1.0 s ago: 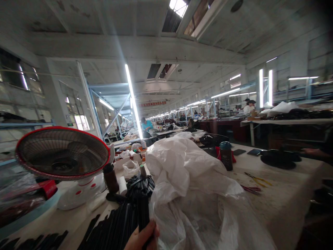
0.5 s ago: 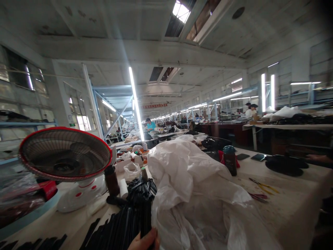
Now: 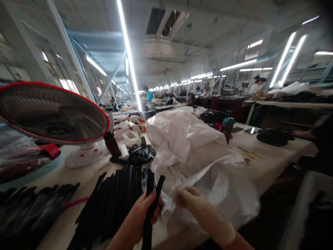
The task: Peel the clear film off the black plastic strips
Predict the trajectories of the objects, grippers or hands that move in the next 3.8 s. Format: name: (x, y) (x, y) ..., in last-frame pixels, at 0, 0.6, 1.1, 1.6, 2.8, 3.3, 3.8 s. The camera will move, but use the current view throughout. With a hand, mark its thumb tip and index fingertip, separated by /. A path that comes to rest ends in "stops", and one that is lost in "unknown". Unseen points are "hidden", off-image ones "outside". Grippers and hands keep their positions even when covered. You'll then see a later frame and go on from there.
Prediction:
small bunch of black plastic strips: (149, 205) (155, 218) (149, 216) (143, 214) (141, 234) (140, 202) (153, 210)
single black plastic strip: (155, 198) (163, 214) (161, 208) (159, 202) hidden hidden hidden
clear film sleeve: (200, 174) (185, 164) (176, 177) (166, 191) hidden hidden hidden
left hand: (156, 190)/(158, 203) (168, 201)/(165, 209) unknown
right hand: (180, 190)/(175, 193) (176, 177)/(175, 185) unknown

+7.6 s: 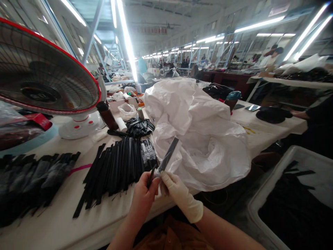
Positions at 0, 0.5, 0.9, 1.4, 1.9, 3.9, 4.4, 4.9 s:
small bunch of black plastic strips: (150, 181) (143, 199) (149, 187) (144, 187) (167, 192) (167, 184) (170, 182) (173, 181)
single black plastic strip: (164, 162) (147, 166) hidden hidden hidden hidden hidden hidden
clear film sleeve: (165, 161) (147, 162) hidden hidden hidden hidden hidden hidden
handful of clear film sleeves: hidden hidden hidden hidden (178, 171) hidden hidden (198, 170)
left hand: (158, 180)/(157, 182) (149, 171)/(149, 176) (149, 160)/(149, 159) (153, 167)/(153, 165) (171, 157)/(173, 164) (183, 193)/(175, 191) unknown
right hand: (167, 165)/(165, 179) (168, 161)/(161, 162) (203, 140)/(201, 139) (185, 145)/(187, 147) (177, 161)/(175, 164) unknown

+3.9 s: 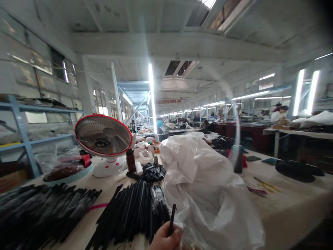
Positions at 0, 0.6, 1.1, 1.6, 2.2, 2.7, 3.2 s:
small bunch of black plastic strips: (172, 222) (174, 221) (177, 220) (171, 213) (154, 222) (155, 247) outside
handful of clear film sleeves: hidden hidden (199, 214) (185, 218) (190, 222) (177, 203) (173, 205)

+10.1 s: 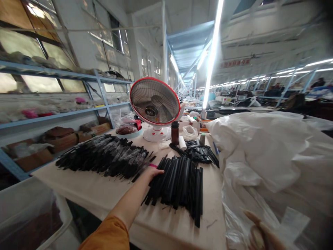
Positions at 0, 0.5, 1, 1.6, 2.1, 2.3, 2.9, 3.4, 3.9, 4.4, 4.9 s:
thick bunch of black plastic strips: hidden (154, 160) (175, 176) (220, 209) (220, 196) (215, 202) (196, 213) (194, 213) (203, 209) (208, 210) (208, 203)
single black plastic strip: hidden hidden hidden hidden hidden hidden (209, 223) (205, 229) (211, 227) (219, 225) (213, 181)
handful of clear film sleeves: hidden (290, 242) (275, 237) (254, 223) (239, 220) (245, 217) (265, 216) (258, 212) (250, 212) (253, 224) (256, 236)

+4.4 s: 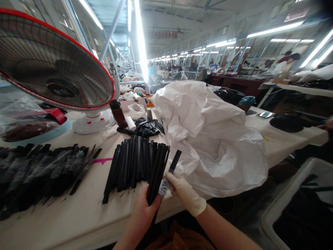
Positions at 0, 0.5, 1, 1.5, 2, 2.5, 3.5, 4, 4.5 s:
thick bunch of black plastic strips: (157, 177) (156, 172) (160, 164) (152, 188) (153, 189) (152, 178) (152, 167) (150, 169) (155, 173)
single black plastic strip: (166, 183) (158, 151) stops
single black plastic strip: hidden hidden hidden (161, 183) (165, 189) (161, 187) (161, 164) stops
handful of clear film sleeves: (184, 168) (186, 174) (178, 172) (179, 168) (182, 161) (182, 164) (181, 171) hidden hidden
left hand: (159, 194)/(157, 186) (168, 176)/(165, 175) (170, 180)/(165, 180) (160, 198)/(157, 202) (159, 209)/(157, 206) (158, 198)/(154, 197) (163, 170)/(159, 173) (160, 175)/(156, 182) unknown
right hand: (171, 167)/(168, 175) (187, 160)/(183, 157) (180, 172)/(171, 177) (184, 157)/(181, 163) (180, 157)/(178, 163) (162, 190)/(161, 194) (190, 160)/(180, 163) unknown

